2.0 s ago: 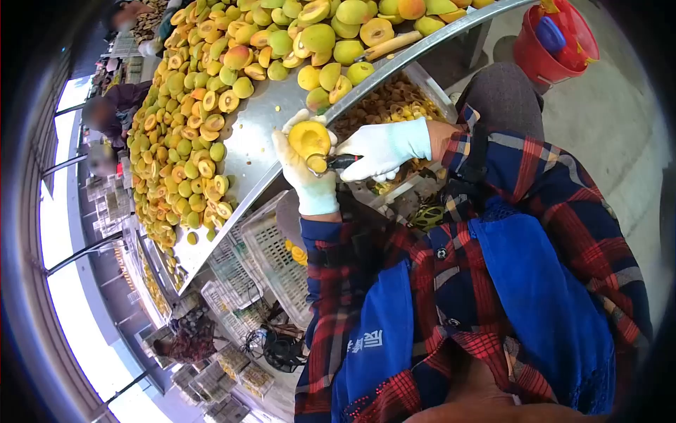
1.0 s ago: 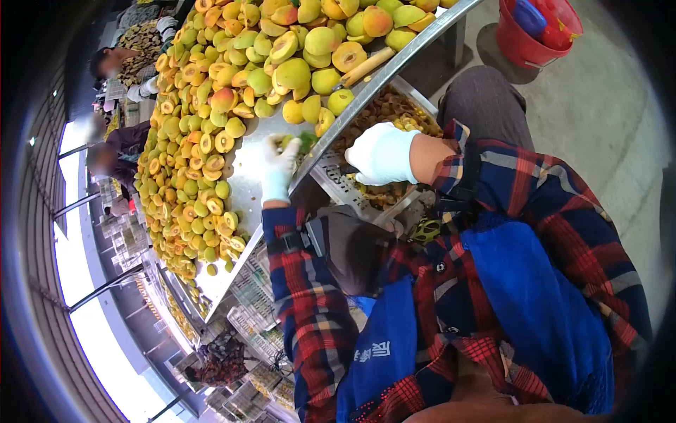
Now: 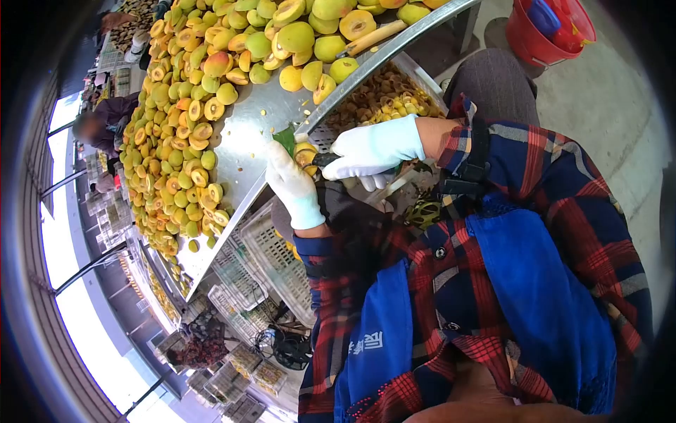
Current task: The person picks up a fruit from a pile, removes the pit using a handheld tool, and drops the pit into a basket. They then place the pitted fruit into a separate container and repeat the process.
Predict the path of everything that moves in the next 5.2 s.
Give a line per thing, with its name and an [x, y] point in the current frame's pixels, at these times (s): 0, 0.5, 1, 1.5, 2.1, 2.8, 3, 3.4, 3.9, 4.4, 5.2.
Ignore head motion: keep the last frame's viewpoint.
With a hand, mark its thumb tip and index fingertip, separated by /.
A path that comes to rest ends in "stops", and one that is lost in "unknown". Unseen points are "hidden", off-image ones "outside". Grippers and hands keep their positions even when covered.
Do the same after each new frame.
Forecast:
black-handled pitting tool: [323, 161] [318, 156] [317, 156] [312, 161] [355, 153] [355, 122] [326, 98] [317, 95] [311, 64] [302, 73] [278, 120]
yellow-green peach half: [305, 158] [297, 150] [296, 148] [294, 147] [284, 151] [246, 240] hidden hidden hidden hidden hidden
green leaf: [285, 139] [278, 136] [276, 128] [272, 136] [266, 146] [283, 151] [283, 151] hidden hidden hidden hidden
orange-yellow peach half: [292, 78] [292, 78] [292, 78] [292, 78] [292, 78] [292, 78] [292, 78] [292, 78] [290, 75] [309, 89] [264, 125]
left hand: [264, 146]/[294, 134] [264, 150]/[282, 130] [259, 150]/[278, 127] [257, 153]/[286, 131] [256, 153]/[281, 127] [253, 225]/[246, 224] [268, 153]/[253, 146] [308, 107]/[298, 117] [292, 74]/[271, 67] [305, 99]/[287, 77] [233, 128]/[246, 102]
right hand: [328, 175]/[362, 181] [326, 182]/[328, 164] [316, 173]/[340, 184] [315, 172]/[340, 196] [362, 166]/[378, 151] [364, 134]/[370, 111] [337, 112]/[340, 90] [323, 108]/[329, 86] [312, 81]/[322, 65] [305, 86]/[310, 67] [282, 131]/[293, 114]

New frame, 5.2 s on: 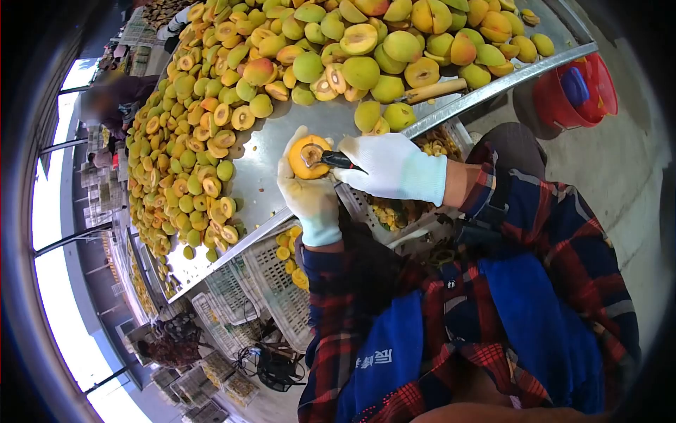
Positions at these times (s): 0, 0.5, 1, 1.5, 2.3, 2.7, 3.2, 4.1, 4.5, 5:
black-handled pitting tool: [336, 160] [335, 169] [343, 162] [357, 172] [345, 157] [346, 179] [394, 191] [341, 158] [338, 160] [334, 165]
orange-yellow peach half: [309, 157] [310, 162] [318, 154] [332, 171] [320, 150] [325, 167] [275, 225] hidden hidden hidden
yellow peach half: hidden hidden hidden hidden hidden hidden hidden [286, 145] [310, 156] [310, 156]
left hand: [283, 155]/[298, 129] [273, 159]/[300, 138] [288, 147]/[311, 130] [312, 140]/[343, 154] [274, 157]/[323, 136] [288, 153]/[326, 143] [263, 210]/[256, 206] [248, 149]/[282, 125] [268, 158]/[304, 128] [275, 152]/[299, 133]
right hand: [341, 174]/[351, 156] [339, 188]/[354, 173] [347, 178]/[362, 165] [370, 183]/[377, 166] [350, 179]/[368, 182] [348, 194]/[369, 202] [411, 197]/[415, 185] [353, 178]/[353, 155] [348, 175]/[357, 162] [345, 177]/[353, 165]

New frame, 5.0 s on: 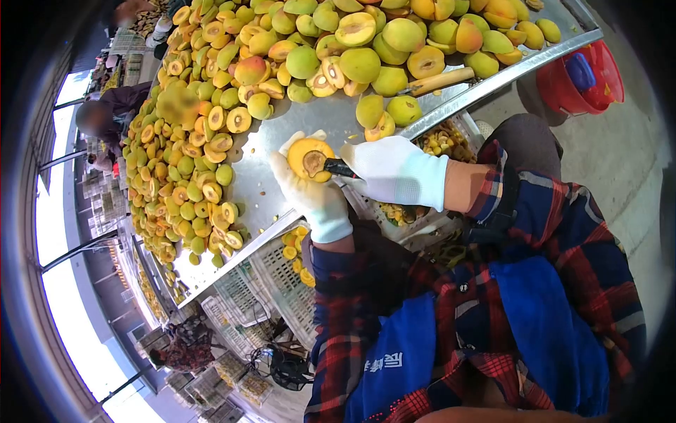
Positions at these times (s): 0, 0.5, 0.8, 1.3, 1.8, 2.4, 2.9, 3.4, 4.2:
black-handled pitting tool: [337, 167] [344, 179] [341, 179] [339, 184] [334, 202] [379, 209] [408, 176] [390, 188] [343, 178]
yellow peach half: [311, 160] [312, 160] [314, 161] [312, 164] [310, 186] [315, 167] hidden hidden hidden
yellow peach half: [239, 119] [239, 119] [239, 119] [239, 119] [239, 119] [239, 119] [239, 119] [242, 119] [272, 176]
left hand: [272, 158]/[297, 136] [277, 157]/[300, 139] [271, 160]/[302, 140] [281, 160]/[302, 148] [282, 176]/[314, 161] [272, 167]/[301, 140] [238, 241]/[236, 238] [242, 120]/[226, 114] [248, 171]/[271, 152]
right hand: [349, 180]/[357, 165] [348, 197]/[356, 188] [348, 205]/[359, 195] [341, 208]/[354, 202] [338, 226]/[357, 239] [380, 224]/[382, 203] [416, 188]/[424, 172] [399, 198]/[401, 181] [355, 197]/[352, 173]

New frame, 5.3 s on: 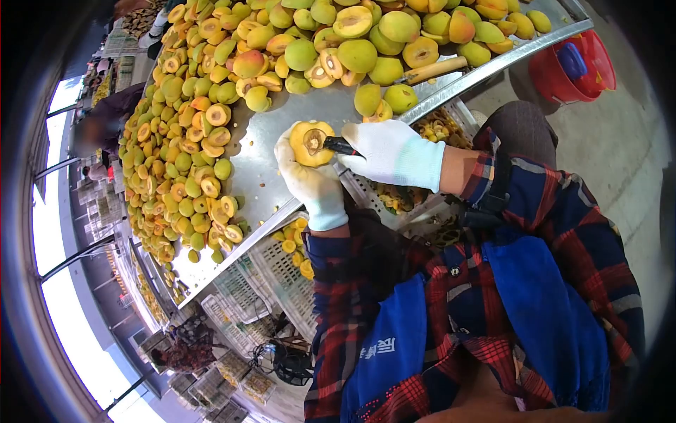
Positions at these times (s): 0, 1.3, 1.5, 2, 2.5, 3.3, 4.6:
black-handled pitting tool: [338, 145] [338, 159] [338, 163] [343, 168] [338, 178] [356, 190] [376, 171]
yellow peach half: [312, 143] [316, 150] [315, 150] [322, 152] [317, 159] [327, 164] hidden
green-skinned peach half: [222, 168] [222, 168] [222, 168] [222, 168] [222, 168] [222, 168] [253, 165]
left hand: [281, 146]/[297, 126] [285, 143]/[305, 134] [283, 142]/[303, 134] [283, 144]/[306, 135] [279, 150]/[307, 138] [280, 151]/[316, 140] [237, 164]/[244, 155]
right hand: [344, 157]/[356, 146] [345, 184]/[362, 193] [344, 187]/[363, 193] [348, 187]/[365, 206] [345, 202]/[360, 212] [354, 210]/[358, 189] [388, 175]/[393, 206]

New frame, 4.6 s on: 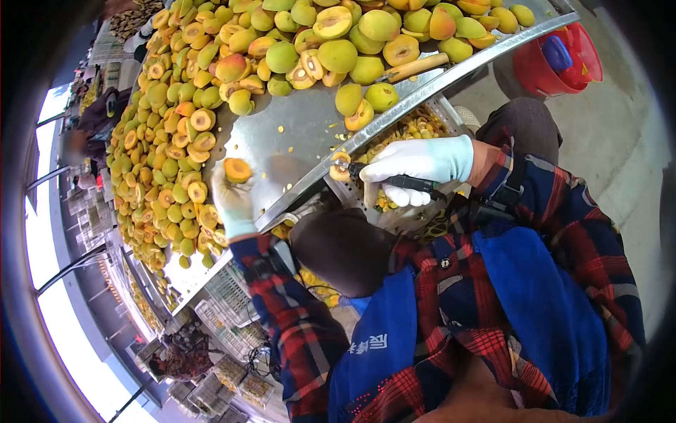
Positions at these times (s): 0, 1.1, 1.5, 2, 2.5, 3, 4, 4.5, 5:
black-handled pitting tool: [357, 170] [368, 202] [373, 207] [376, 179] [371, 204] [368, 170] [372, 157] [371, 192] [402, 157]
green-skinned peach half: [238, 169] [322, 164] [316, 164] [311, 169] [326, 159] [335, 164] [344, 152] [350, 178] [273, 239]
left hand: [222, 168]/[228, 160] [283, 176]/[297, 141] [270, 180]/[293, 138] [262, 179]/[300, 139] [287, 167]/[302, 142] [283, 165]/[327, 135] [297, 159]/[337, 141] [303, 164]/[346, 145] [249, 214]/[244, 210]
right hand: [369, 174]/[376, 205] [370, 217]/[388, 230] [384, 223]/[395, 215] [382, 183]/[381, 212] [376, 209]/[382, 241] [373, 187]/[386, 169] [379, 178]/[388, 180] [380, 208]/[398, 229] [418, 172]/[420, 158]

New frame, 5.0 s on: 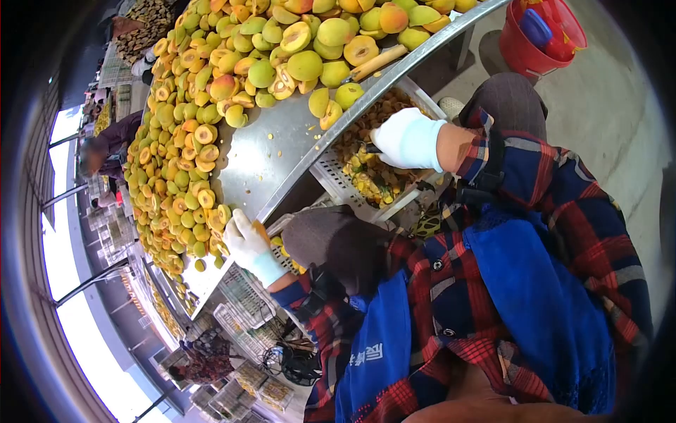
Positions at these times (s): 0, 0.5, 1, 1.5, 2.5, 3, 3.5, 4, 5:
black-handled pitting tool: [372, 148] [357, 153] [312, 156] [311, 163] [360, 162] [355, 160] [308, 125] [300, 141] [304, 140]
yellow-green peach half: [319, 102] [297, 107] [289, 153] [288, 162] hidden hidden hidden hidden hidden
orange-yellow peach half: [331, 115] [331, 115] [331, 115] [331, 115] [331, 115] [323, 106] [275, 159] [288, 164] [297, 158]
left hand: [239, 210]/[237, 208] [284, 97]/[297, 100] [260, 154]/[283, 127] [251, 161]/[282, 144] [264, 174]/[257, 175] [340, 107]/[319, 100] [244, 161]/[265, 142] [269, 161]/[282, 144] [274, 154]/[285, 138]
right hand: [388, 160]/[391, 148] [370, 161]/[374, 147] [316, 172]/[328, 154] [317, 182]/[339, 190] [380, 165]/[385, 152] [370, 168]/[373, 154] [308, 150]/[321, 138] [295, 156]/[307, 137] [302, 157]/[314, 139]

